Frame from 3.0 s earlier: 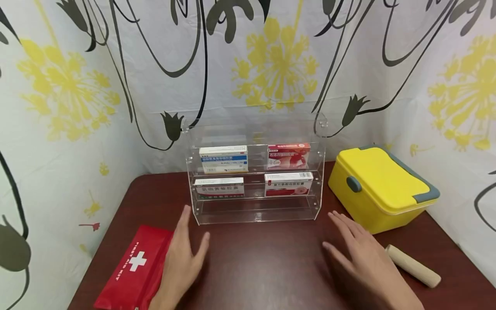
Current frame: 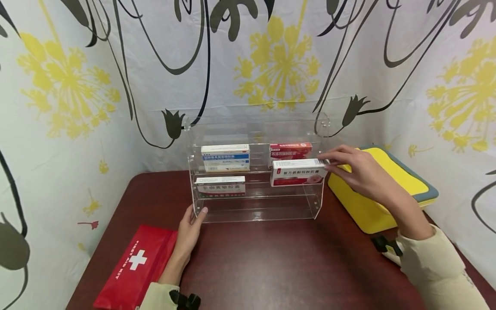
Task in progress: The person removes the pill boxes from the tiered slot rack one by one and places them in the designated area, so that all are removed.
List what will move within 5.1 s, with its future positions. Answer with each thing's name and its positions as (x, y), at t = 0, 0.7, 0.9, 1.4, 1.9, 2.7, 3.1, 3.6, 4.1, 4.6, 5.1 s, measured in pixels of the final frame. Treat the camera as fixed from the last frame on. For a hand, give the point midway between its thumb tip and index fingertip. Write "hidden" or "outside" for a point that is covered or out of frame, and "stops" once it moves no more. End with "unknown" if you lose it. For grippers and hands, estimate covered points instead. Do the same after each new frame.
white and red pill box: (298, 173) (300, 235) (300, 243) (298, 242) (298, 241) (298, 240) (292, 240) stops
right hand: (328, 167) (326, 221) (322, 227) (318, 227) (317, 228) (317, 228) (320, 225) (303, 201) (258, 180) (244, 179) (242, 181)

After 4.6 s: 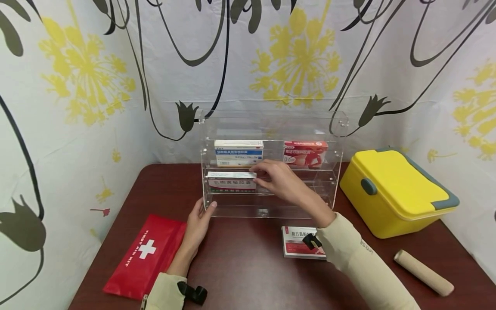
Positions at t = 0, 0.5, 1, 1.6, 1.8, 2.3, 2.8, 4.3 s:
white, green and pink pill box: (232, 182) (231, 182) (230, 182) (232, 179) (232, 175) (232, 165) (239, 185) (242, 240)
right hand: (256, 176) (254, 178) (254, 177) (256, 172) (258, 168) (259, 159) (268, 178) (265, 226)

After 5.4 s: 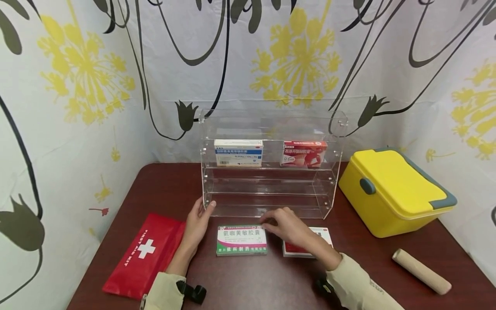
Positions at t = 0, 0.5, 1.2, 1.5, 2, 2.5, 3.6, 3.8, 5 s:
red pill box: (304, 154) (304, 154) (304, 154) (303, 155) (302, 155) (303, 152) (312, 134) (313, 145) (319, 280)
right hand: (265, 224) (307, 176) (324, 148) (323, 149) (323, 148) (324, 142) (339, 124) (341, 137) (343, 267)

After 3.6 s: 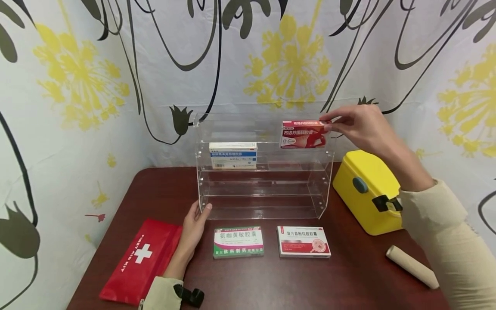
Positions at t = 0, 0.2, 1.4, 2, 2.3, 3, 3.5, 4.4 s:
red pill box: (304, 135) (305, 146) (314, 277) (314, 280) (312, 277) stops
right hand: (329, 125) (332, 137) (337, 263) (332, 263) (327, 261) (327, 262) (327, 262) (334, 255)

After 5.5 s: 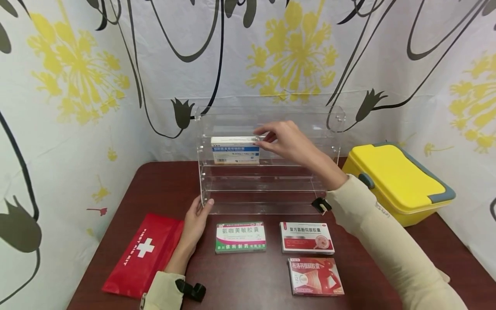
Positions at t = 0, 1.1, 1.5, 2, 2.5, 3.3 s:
white and blue pill box: (236, 151) (234, 141) (236, 122) (241, 151) (242, 223) (242, 284)
right hand: (259, 140) (257, 132) (262, 113) (269, 144) (268, 212) (266, 268)

